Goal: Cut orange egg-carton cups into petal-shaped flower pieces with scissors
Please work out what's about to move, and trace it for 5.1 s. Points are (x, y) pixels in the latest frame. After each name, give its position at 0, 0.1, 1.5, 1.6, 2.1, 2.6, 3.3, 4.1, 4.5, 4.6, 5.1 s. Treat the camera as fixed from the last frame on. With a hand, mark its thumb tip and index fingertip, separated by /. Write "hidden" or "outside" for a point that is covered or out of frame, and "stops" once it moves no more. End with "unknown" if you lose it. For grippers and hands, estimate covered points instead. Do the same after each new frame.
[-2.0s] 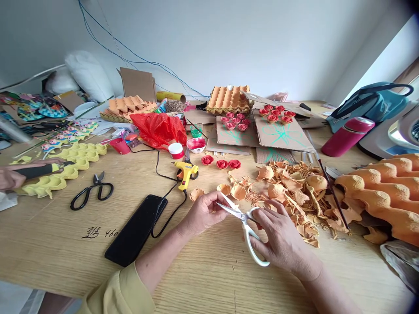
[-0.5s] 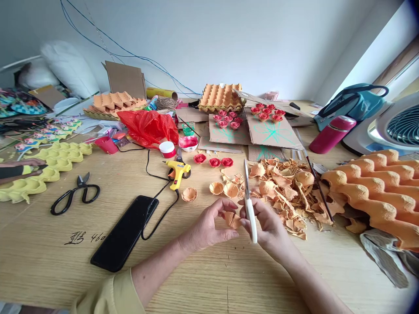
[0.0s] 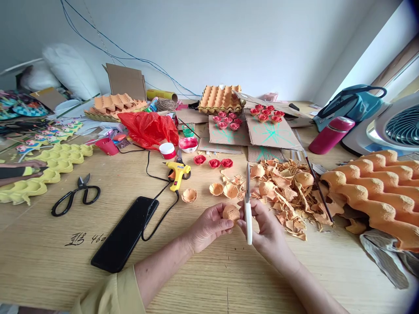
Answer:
white-handled scissors: (248, 205) (247, 205) (237, 217) (237, 217) (238, 221) (239, 223) (239, 222) (238, 221) (238, 220) (238, 219) (246, 207)
orange egg-carton cup: (231, 213) (232, 212) (216, 198) (217, 199) (219, 203) (220, 203) (219, 203) (218, 201) (218, 202) (217, 201) (222, 205)
left hand: (235, 223)/(235, 213) (235, 223)/(234, 209) (222, 206)/(218, 194) (222, 206)/(218, 194) (224, 210)/(220, 196) (224, 212)/(221, 198) (225, 213)/(221, 198) (223, 211)/(220, 197) (222, 211)/(219, 197) (221, 210)/(219, 196) (226, 214)/(223, 199)
right hand: (236, 221)/(240, 212) (237, 221)/(238, 211) (235, 226)/(242, 226) (235, 227)/(241, 226) (234, 230)/(238, 227) (235, 232)/(242, 231) (234, 232)/(241, 229) (237, 231)/(243, 229) (238, 231)/(245, 232) (237, 231)/(246, 233) (239, 220)/(243, 220)

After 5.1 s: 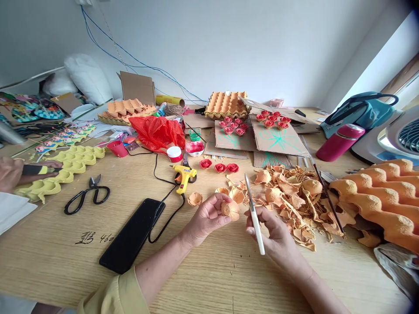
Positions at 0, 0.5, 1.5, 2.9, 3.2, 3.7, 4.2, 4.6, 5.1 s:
white-handled scissors: (253, 213) (256, 213) (262, 211) (245, 219) (244, 221) (244, 223) (246, 225) stops
orange egg-carton cup: (230, 209) (237, 223) (239, 228) (223, 205) (223, 209) stops
left hand: (234, 219)/(230, 204) (237, 219)/(229, 217) (238, 228)/(240, 223) (231, 207)/(230, 209) (232, 211)/(231, 211) (233, 213)/(233, 215) (235, 216)/(234, 215) (235, 215)/(235, 215) (236, 218)/(235, 219)
right hand: (246, 226)/(250, 226) (244, 227)/(247, 222) (263, 216)/(252, 223) (247, 228)/(251, 224) (245, 231)/(250, 225) (243, 236)/(249, 227) (245, 238)/(250, 232) stops

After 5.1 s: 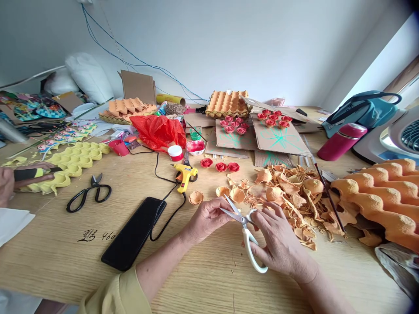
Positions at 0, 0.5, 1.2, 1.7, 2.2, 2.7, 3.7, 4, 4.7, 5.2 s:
white-handled scissors: (245, 226) (246, 225) (246, 223) (255, 208) (251, 215) (265, 209) (266, 212) (264, 211) (256, 216) (256, 217)
orange egg-carton cup: (225, 209) (225, 209) (224, 208) (234, 220) (237, 231) (240, 223) (242, 215) (241, 209) (237, 192) (239, 196)
left hand: (237, 216)/(236, 218) (237, 217)/(235, 217) (235, 215)/(233, 213) (238, 220)/(234, 219) (244, 237)/(243, 228) (243, 235)/(241, 219) (245, 231)/(244, 220) (243, 220)/(239, 203) (243, 198)/(237, 183) (251, 204)/(243, 189)
right hand: (247, 238)/(250, 230) (246, 238)/(250, 230) (247, 232)/(255, 233) (249, 224)/(253, 224) (241, 233)/(245, 230) (249, 225)/(252, 217) (247, 224)/(253, 215) (250, 223)/(253, 221) (249, 221)/(256, 228) (249, 224)/(254, 230)

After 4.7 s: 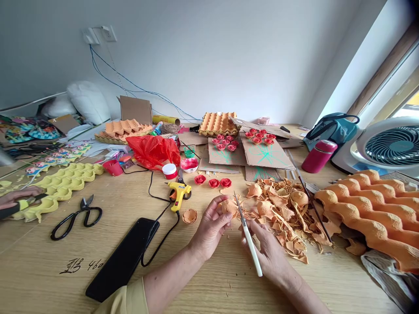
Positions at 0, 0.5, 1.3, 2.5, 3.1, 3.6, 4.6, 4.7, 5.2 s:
white-handled scissors: (247, 231) (247, 233) (247, 235) (249, 237) (249, 237) (248, 237) (261, 217) stops
orange egg-carton cup: (227, 208) (230, 213) (229, 213) (230, 211) (229, 210) (228, 209) (237, 225) (237, 227) (235, 223)
left hand: (233, 214)/(227, 199) (240, 220)/(232, 205) (241, 223)/(232, 204) (238, 222)/(234, 204) (239, 222)/(233, 203) (235, 221)/(232, 201) (242, 227)/(235, 217) (235, 217)/(232, 218) (230, 219)/(231, 210)
right hand: (240, 237)/(248, 244) (240, 240)/(246, 247) (242, 246)/(245, 247) (243, 248)/(249, 246) (245, 248)/(249, 247) (245, 246)/(252, 252) (245, 232)/(248, 223) (243, 233)/(248, 223) (245, 229)/(246, 222)

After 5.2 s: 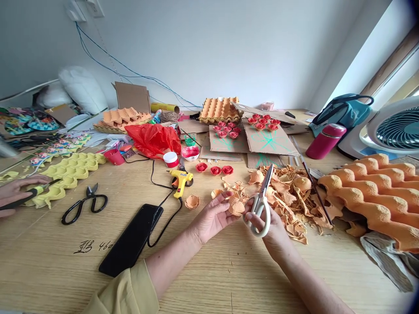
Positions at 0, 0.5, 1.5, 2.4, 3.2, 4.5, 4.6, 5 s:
white-handled scissors: (262, 201) (263, 201) (261, 200) (254, 217) (246, 215) stops
orange egg-carton cup: (236, 207) (237, 210) (237, 210) (234, 209) (224, 200) (224, 203) stops
left hand: (231, 203)/(232, 195) (236, 209)/(237, 203) (236, 209)/(235, 202) (234, 210)/(240, 200) (229, 199)/(227, 201) (233, 204)/(233, 203) stops
right hand: (246, 213)/(248, 206) (245, 213)/(249, 206) (244, 213)/(248, 206) (256, 213)/(249, 231) (245, 221)/(251, 222) (244, 225)/(248, 218) (244, 225)/(248, 219) (244, 226)/(250, 223)

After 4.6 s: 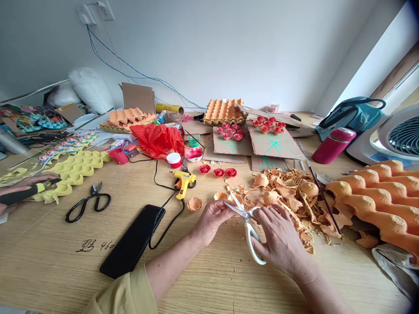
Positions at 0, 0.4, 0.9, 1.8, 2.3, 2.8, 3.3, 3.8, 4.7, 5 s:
white-handled scissors: (248, 221) (249, 223) (250, 224) (249, 224) (249, 224) (253, 216) (263, 208) (261, 208) (264, 207) (257, 210)
orange egg-carton cup: (228, 208) (228, 208) (227, 208) (226, 208) (225, 207) (236, 212) (243, 224) (240, 215) (242, 213) (236, 206)
left hand: (237, 209)/(238, 208) (238, 211)/(238, 208) (238, 211)/(239, 212) (234, 215)/(237, 216) (233, 215)/(236, 215) (242, 216)/(239, 212) (246, 226)/(244, 217) (247, 228)/(246, 206) (247, 224)/(243, 206) (238, 213)/(235, 197)
right hand: (248, 231)/(252, 224) (248, 232)/(255, 229) (249, 233)/(254, 230) (249, 234)/(252, 228) (248, 234)/(253, 232) (251, 224)/(259, 230) (250, 224)/(252, 216) (246, 224)/(250, 215) (248, 221)/(252, 213) (248, 221)/(253, 225)

